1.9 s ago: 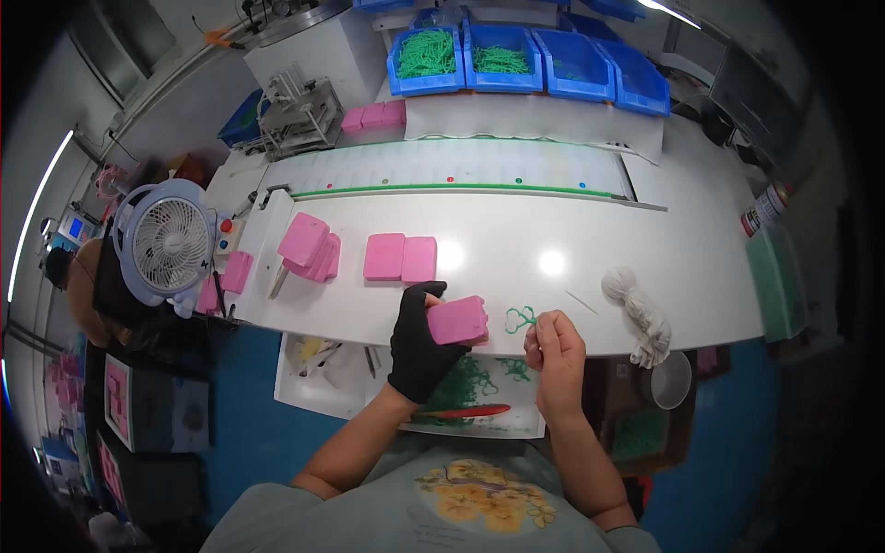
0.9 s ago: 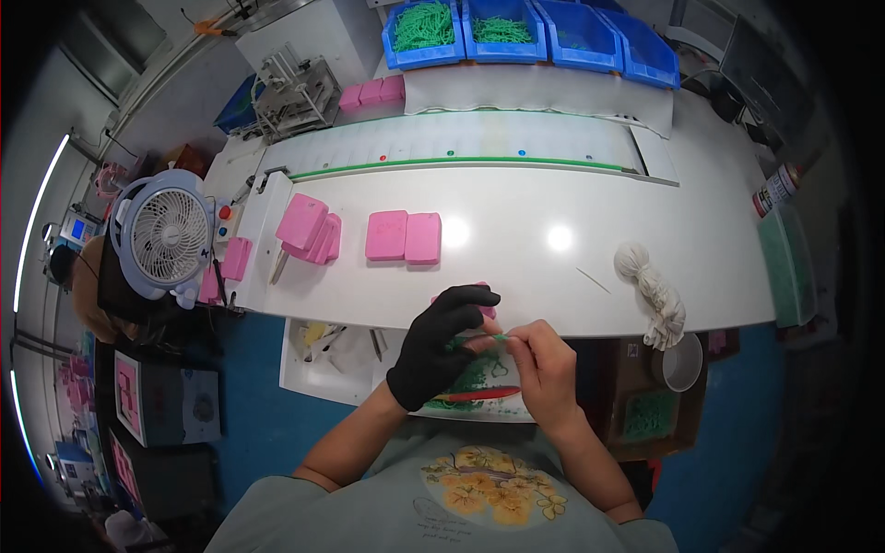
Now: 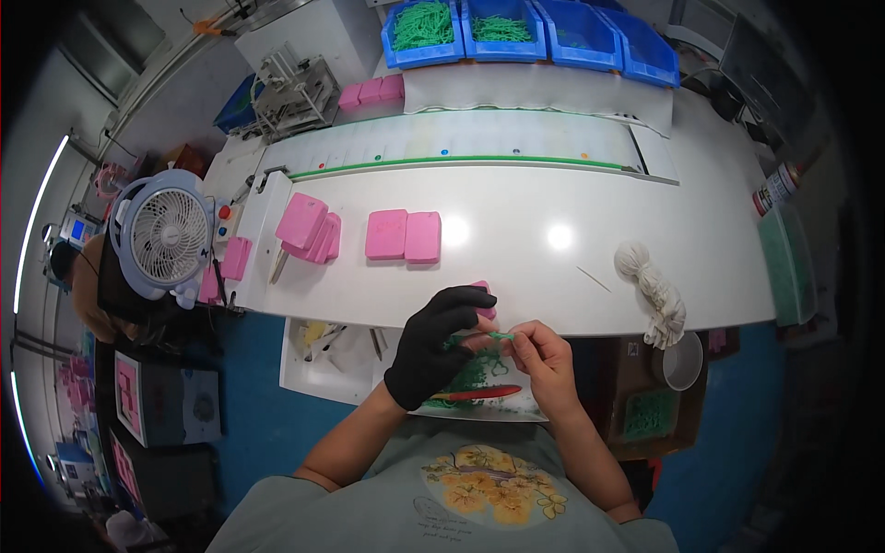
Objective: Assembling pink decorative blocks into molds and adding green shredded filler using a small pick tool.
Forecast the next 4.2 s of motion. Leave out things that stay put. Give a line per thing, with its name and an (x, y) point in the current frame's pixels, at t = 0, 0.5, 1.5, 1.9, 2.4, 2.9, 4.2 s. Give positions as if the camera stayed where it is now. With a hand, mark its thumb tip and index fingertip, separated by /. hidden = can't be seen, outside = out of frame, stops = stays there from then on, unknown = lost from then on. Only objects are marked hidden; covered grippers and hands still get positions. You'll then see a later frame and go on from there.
pink silicone mold: (481, 301) (481, 301) (481, 301) (481, 301) (481, 301) (461, 307) (461, 297)
green wax ring pattern: (501, 336) (501, 338) (503, 341) (503, 342) (530, 340) (824, 279) hidden
white cloth pouch: (650, 293) (650, 293) (650, 293) (650, 293) (650, 293) (650, 293) (491, 302)
left hand: (489, 341)/(491, 329) (494, 359)/(494, 326) (490, 352)/(490, 332) (490, 354)/(492, 326) (490, 348)/(487, 307) (460, 339)/(446, 274) (476, 322)/(453, 282)
right hand: (517, 336)/(506, 342) (521, 334)/(513, 352) (517, 347)/(525, 356) (517, 348)/(526, 359) (551, 337)/(545, 359) (824, 293)/(819, 291) (528, 325)/(518, 298)

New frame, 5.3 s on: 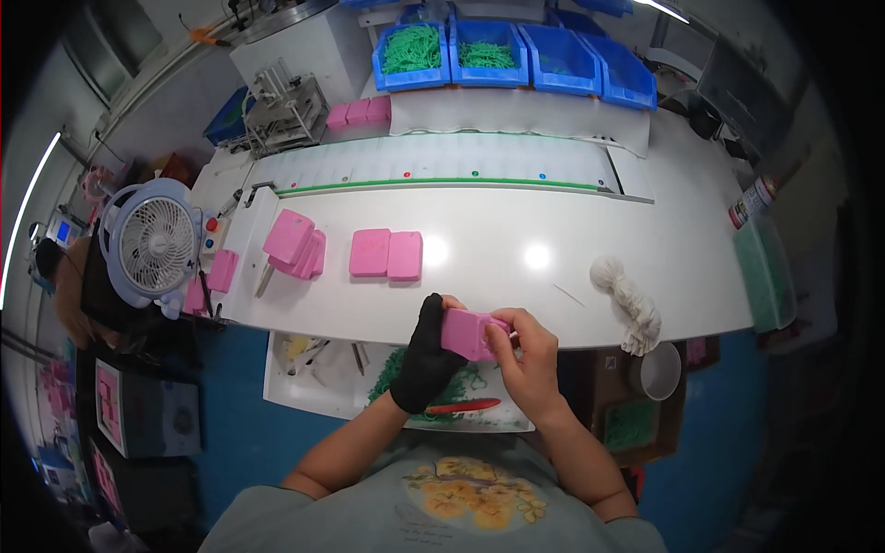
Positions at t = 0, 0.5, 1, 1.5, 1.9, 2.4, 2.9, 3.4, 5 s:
pink silicone mold: (470, 335) (470, 331) (469, 342) (470, 346) (489, 347) (478, 343) (506, 315) (430, 138) (357, 151)
pink silicone mold: (405, 256) (405, 256) (405, 256) (405, 256) (405, 256) (405, 256) (405, 256) (405, 256) (480, 330)
left hand: (479, 346)/(460, 316) (474, 341)/(455, 313) (475, 349)/(453, 319) (474, 352)/(454, 326) (488, 362)/(479, 332) (473, 335)/(475, 328) (497, 349)/(490, 301) (437, 157)/(416, 145) (474, 351)/(471, 304)
right hand: (494, 323)/(492, 318) (486, 335)/(484, 319) (487, 334)/(484, 330) (489, 336)/(484, 332) (511, 333)/(494, 331) (482, 353)/(489, 333) (514, 319)/(515, 303) (550, 325)/(548, 316) (494, 322)/(477, 311)

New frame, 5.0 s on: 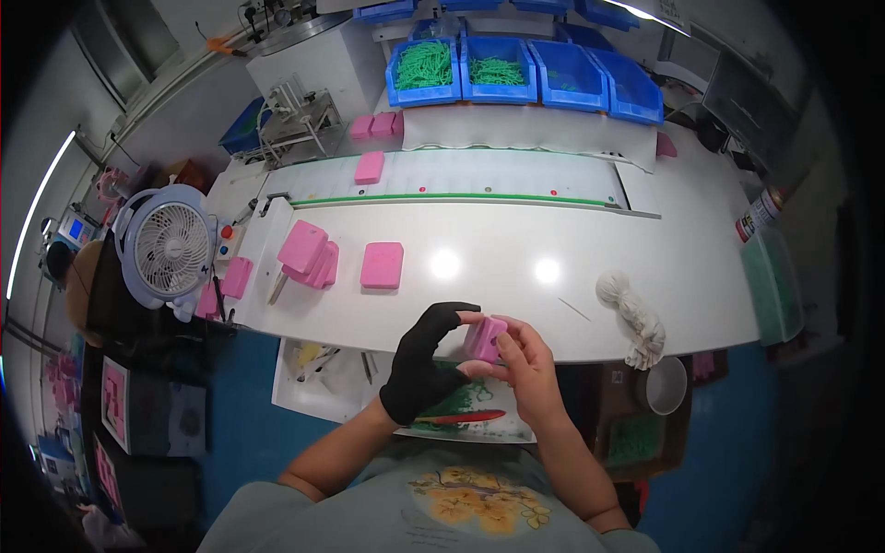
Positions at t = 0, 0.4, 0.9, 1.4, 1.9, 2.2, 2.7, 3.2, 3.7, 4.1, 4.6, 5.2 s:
pink silicone mold: (485, 341) (497, 334) (507, 343) (479, 363) (482, 368) (464, 382) (472, 373) (453, 355) (454, 351) (447, 330) (451, 330) (452, 335)
green wax ring pattern: hidden hidden (511, 337) (491, 357) (489, 361) (488, 363) (486, 367) (473, 361) (473, 348) (470, 328) (473, 327) (478, 332)
left hand: (479, 361)/(477, 317) (489, 350)/(491, 331) (485, 347)/(486, 307) (479, 378)/(472, 341) (480, 385)/(482, 341) (462, 397)/(461, 357) (481, 390)/(470, 349) (443, 368)/(475, 339) (469, 365)/(474, 320) (440, 343)/(461, 297) (454, 344)/(461, 294) (459, 334)/(466, 304)
right hand: (499, 334)/(483, 323) (507, 340)/(497, 319) (527, 335)/(510, 320) (502, 364)/(490, 361) (500, 364)/(504, 369) (489, 376)/(488, 378) (494, 351)/(486, 359) (501, 347)/(494, 341) (495, 344)/(499, 337) (479, 347)/(488, 341) (479, 347)/(488, 341) (494, 330)/(497, 332)

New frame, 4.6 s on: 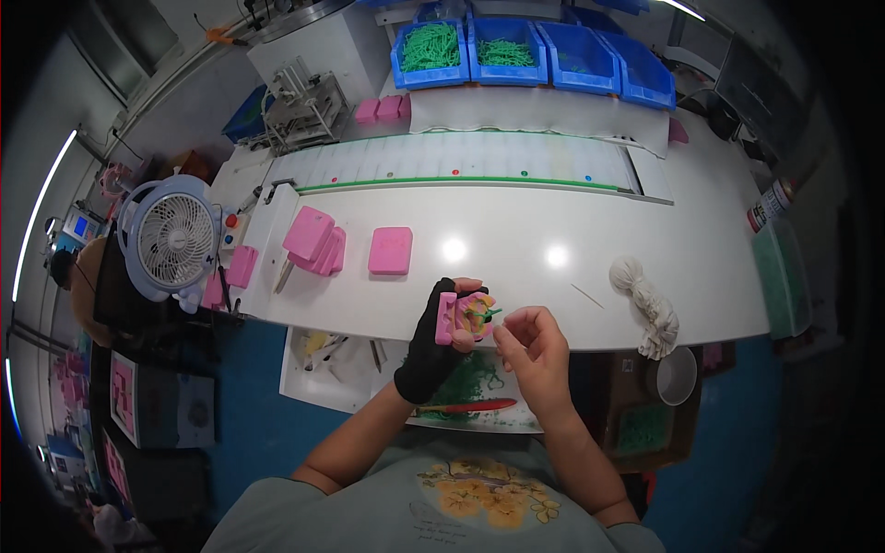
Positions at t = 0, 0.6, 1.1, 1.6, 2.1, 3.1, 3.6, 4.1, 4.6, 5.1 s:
green wax ring pattern: (485, 314) (490, 320) (491, 324) (506, 317) (514, 325) (498, 345) stops
left hand: (466, 333)/(472, 280) (471, 322)/(477, 290) (477, 327)/(483, 292) (497, 342)/(472, 298) (490, 350)/(471, 310) (485, 351)/(489, 335) (487, 353)/(488, 335) (486, 350)/(488, 340) (489, 359)/(485, 340) (486, 359)/(486, 347)
right hand: (492, 335)/(501, 328) (507, 317)/(509, 319) (500, 330)/(509, 335) (523, 319)/(524, 327) (535, 325)/(527, 332) (512, 348)/(513, 346) stops

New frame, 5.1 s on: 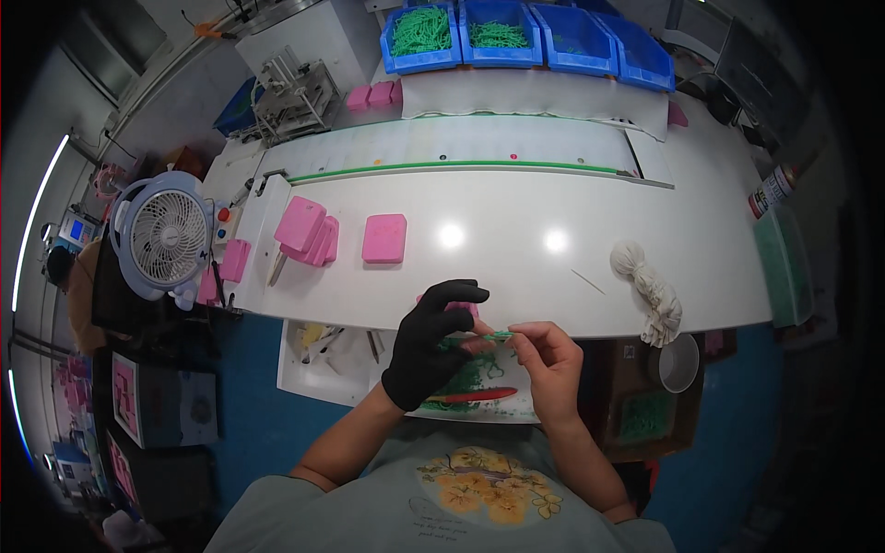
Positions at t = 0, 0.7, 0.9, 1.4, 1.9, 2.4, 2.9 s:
pink silicone mold: (463, 308) (463, 308) (463, 308) (460, 298) (472, 322) stops
green wax ring pattern: (498, 336) (787, 262) (826, 261) hidden hidden hidden hidden
left hand: (485, 347)/(485, 335) (429, 311)/(415, 283) (403, 316)/(395, 287) (482, 324)/(462, 271) (490, 317)/(465, 285) (488, 308)/(462, 293) (491, 310)/(473, 296)
right hand: (515, 339)/(512, 330) (784, 273)/(784, 272) (834, 277)/(836, 275) (604, 288)/(586, 290) (502, 308)/(494, 317) (498, 314)/(491, 317) (499, 313)/(501, 308)

